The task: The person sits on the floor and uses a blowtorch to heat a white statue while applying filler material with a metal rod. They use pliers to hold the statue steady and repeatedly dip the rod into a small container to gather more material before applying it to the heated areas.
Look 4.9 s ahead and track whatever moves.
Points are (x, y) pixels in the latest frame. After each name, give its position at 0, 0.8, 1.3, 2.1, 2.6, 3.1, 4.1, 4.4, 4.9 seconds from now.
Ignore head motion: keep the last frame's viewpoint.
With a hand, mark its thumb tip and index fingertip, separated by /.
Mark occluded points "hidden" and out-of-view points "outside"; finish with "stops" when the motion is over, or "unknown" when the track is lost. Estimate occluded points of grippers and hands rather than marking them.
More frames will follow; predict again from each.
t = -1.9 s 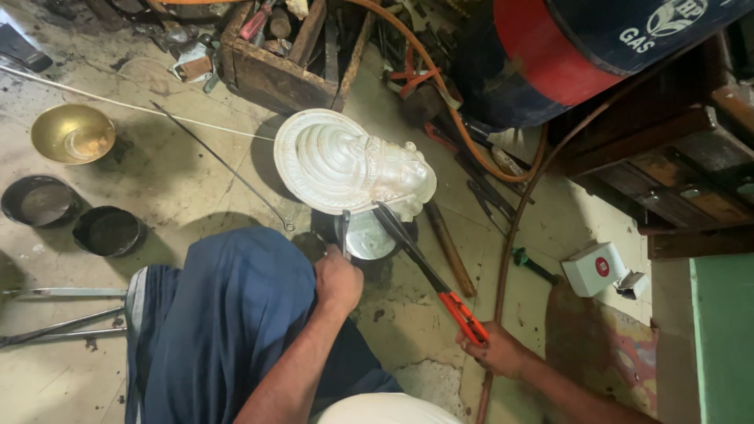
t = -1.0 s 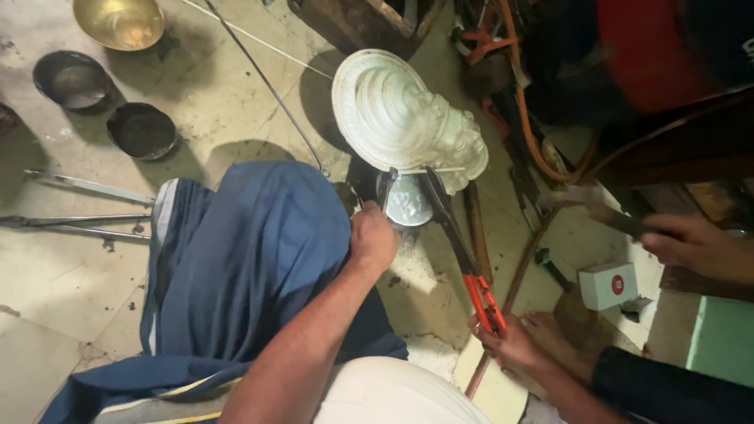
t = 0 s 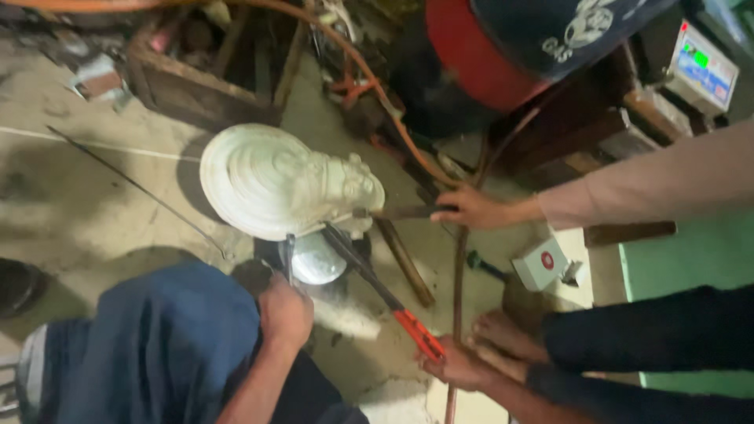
silver-white statue bust: (289, 185) (297, 185) (298, 183) (299, 180) (298, 178) (306, 175) (300, 173) stops
small steel pliers: (289, 257) (295, 259) (295, 254) (299, 253) stops
left hand: (300, 287)/(287, 281) (305, 294)/(291, 282) (305, 288)/(295, 280) (308, 284)/(295, 274) (306, 283)/(298, 273) (308, 288)/(304, 284) (311, 269)/(302, 264) (308, 288)/(303, 284) (305, 286)/(302, 283)
right hand: (424, 365)/(419, 363) (425, 362)/(424, 361) (427, 362)/(424, 359) (424, 357)/(422, 354) (426, 356)/(424, 354) (420, 349)/(416, 339) (422, 356)/(421, 349) (425, 356)/(425, 349) (429, 356)/(427, 352)

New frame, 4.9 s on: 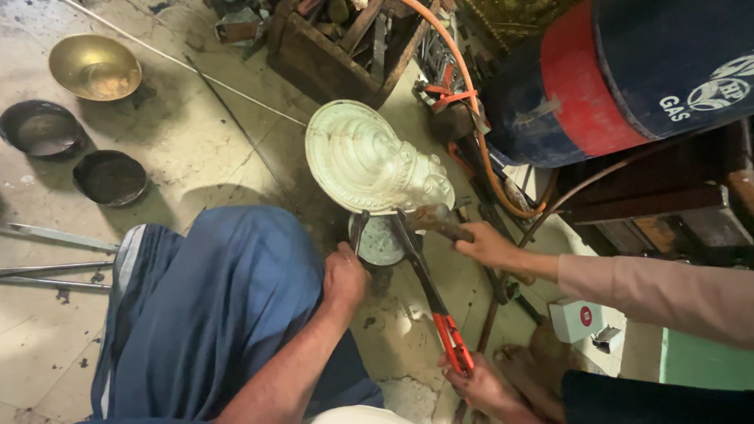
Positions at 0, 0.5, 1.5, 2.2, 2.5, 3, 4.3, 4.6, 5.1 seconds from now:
silver-white statue bust: (377, 161) (377, 163) (374, 164) (381, 164) (408, 170) (429, 168) outside outside outside
small steel pliers: (357, 231) (357, 232) (357, 232) (363, 235) (375, 242) (368, 237) outside outside outside
long red-handled cutters: (432, 298) (434, 296) (433, 299) (438, 317) (443, 350) (444, 331) hidden hidden hidden
dark metal tongs: (52, 274) (52, 274) (52, 274) (52, 274) (52, 274) (52, 274) (52, 274) (52, 274) (12, 263)
left hand: (351, 268)/(348, 264) (355, 270)/(351, 265) (358, 265)/(351, 261) (357, 264)/(354, 256) (363, 272)/(360, 254) (352, 271)/(348, 248) outside outside outside
right hand: (444, 372)/(443, 367) (444, 372)/(442, 369) (445, 372)/(446, 375) (445, 378)/(442, 387) (434, 396)/(436, 392) (444, 361)/(452, 361) (400, 285)/(401, 273) (101, 297)/(79, 269) (10, 295)/(6, 267)

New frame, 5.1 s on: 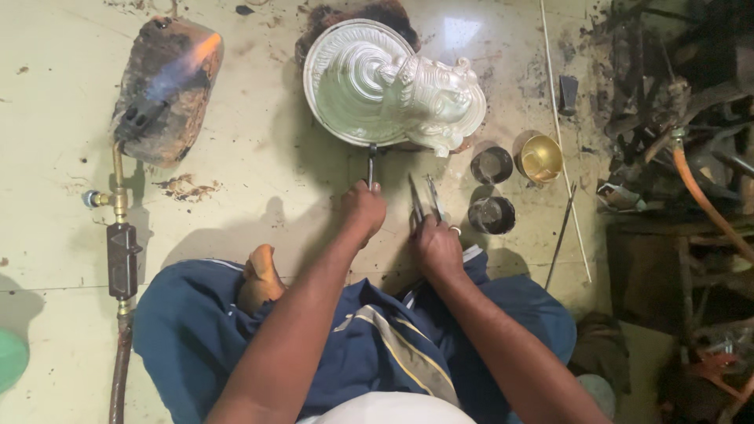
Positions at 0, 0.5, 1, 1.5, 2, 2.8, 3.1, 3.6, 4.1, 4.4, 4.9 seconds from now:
silver-white statue bust: (392, 88) (389, 89) (383, 88) (377, 93) (377, 92) (381, 92) (385, 88) (395, 81) stops
small steel pliers: (371, 167) (371, 167) (372, 165) (370, 166) (373, 165) (377, 170) (379, 168) (370, 147) (365, 144) stops
dark metal tongs: (418, 207) (447, 191) (452, 144) (448, 135) (445, 122) (453, 154) (450, 203) (413, 169) stops
left hand: (381, 169)/(371, 181) (378, 171)/(371, 182) (377, 177)/(371, 179) (375, 179)/(370, 183) (375, 188)/(367, 186) (377, 193)/(371, 192) (385, 186)/(380, 190) (372, 177)/(376, 187) (365, 175)/(370, 187) (361, 176)/(366, 189) (360, 182)/(362, 195)
right hand: (412, 224)/(425, 212) (461, 211)/(464, 222) (452, 138)/(466, 140) (441, 124)/(455, 130) (466, 130)/(453, 108) (479, 164)/(475, 149) (447, 231)/(443, 205) (416, 193)/(415, 170) (415, 198)/(409, 176) (417, 191)/(412, 172) (424, 194)/(416, 179)

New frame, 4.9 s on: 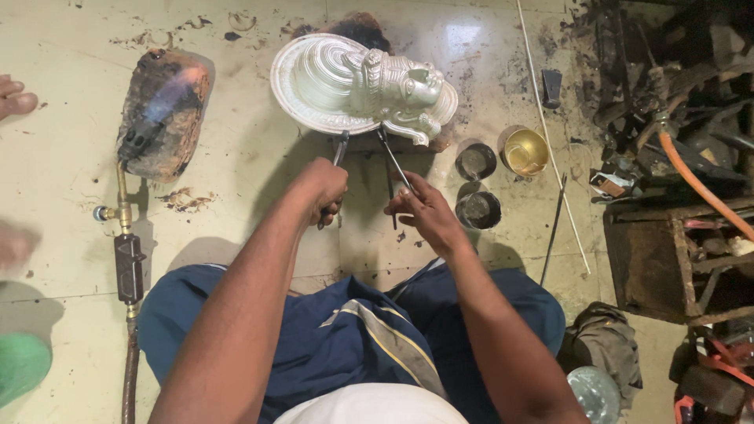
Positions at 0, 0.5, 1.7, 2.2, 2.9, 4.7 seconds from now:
small steel pliers: (339, 151) (338, 151) (323, 167) (320, 168) (312, 158) hidden
dark metal tongs: (394, 168) (394, 170) (386, 181) (385, 178) (365, 179) (372, 174)
left hand: (340, 182)/(343, 194) (337, 186)/(339, 195) (331, 177)/(330, 191) (331, 176)/(331, 194) (326, 160)/(315, 166) (331, 134)/(317, 146)
right hand: (404, 190)/(397, 177) (407, 188)/(397, 177) (384, 191)/(382, 207) (382, 190)/(377, 204) (367, 194)/(359, 202) (358, 175)/(366, 188)

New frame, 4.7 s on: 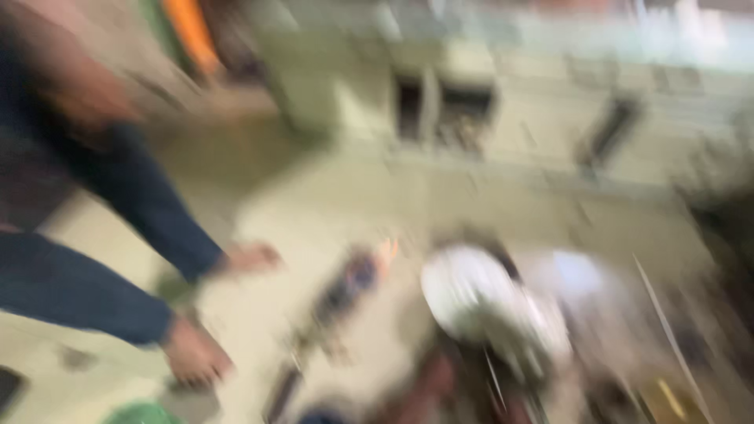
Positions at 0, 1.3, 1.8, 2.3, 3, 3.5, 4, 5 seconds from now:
small steel pliers: hidden (464, 360) (476, 367) (476, 371) (471, 369) stops
dark metal tongs: (497, 386) outside outside stops
flat steel tweezers: (553, 419) (553, 419) (533, 410) outside outside outside outside outside
left hand: (466, 338)/(450, 346) (479, 362)/(463, 368) (492, 365)/(477, 383) (494, 373)/(474, 384) (490, 377)/(466, 387) stops
right hand: (483, 383)/(488, 400) outside outside/(557, 414) outside outside outside outside outside

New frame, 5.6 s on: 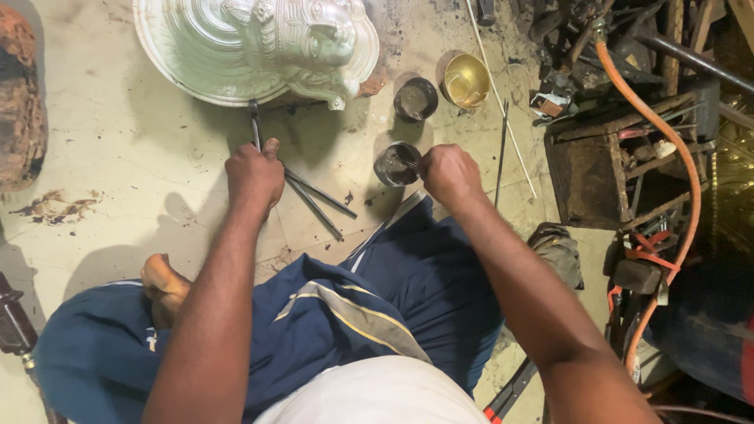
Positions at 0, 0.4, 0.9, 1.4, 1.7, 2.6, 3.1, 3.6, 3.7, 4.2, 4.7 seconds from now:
silver-white statue bust: (256, 35) (256, 36) (262, 42) (255, 34) (254, 32) (266, 53) (263, 55) (262, 47) (263, 46) (255, 37) (253, 35)
flat steel tweezers: (413, 166) (417, 167) (367, 108) (309, 81) (310, 78) (435, 165) (419, 159) (419, 134) (400, 110) (302, 79) (297, 80)
left hand: (277, 128)/(260, 152) (276, 129)/(261, 152) (275, 124)/(264, 144) (274, 124)/(273, 144) (274, 125)/(275, 144) (278, 125)/(267, 144) (276, 128)/(267, 154) (277, 124)/(266, 144) (275, 123)/(267, 143) (272, 121)/(274, 141) (275, 125)/(276, 143)
right hand: (431, 173)/(418, 169) (433, 177)/(429, 169) (404, 128)/(383, 117) (347, 93)/(331, 86) (348, 89)/(333, 83) (454, 171)/(446, 167) (437, 163)/(426, 166) (441, 140)/(432, 135) (421, 119)/(409, 117) (344, 85)/(326, 80) (339, 82)/(324, 80)

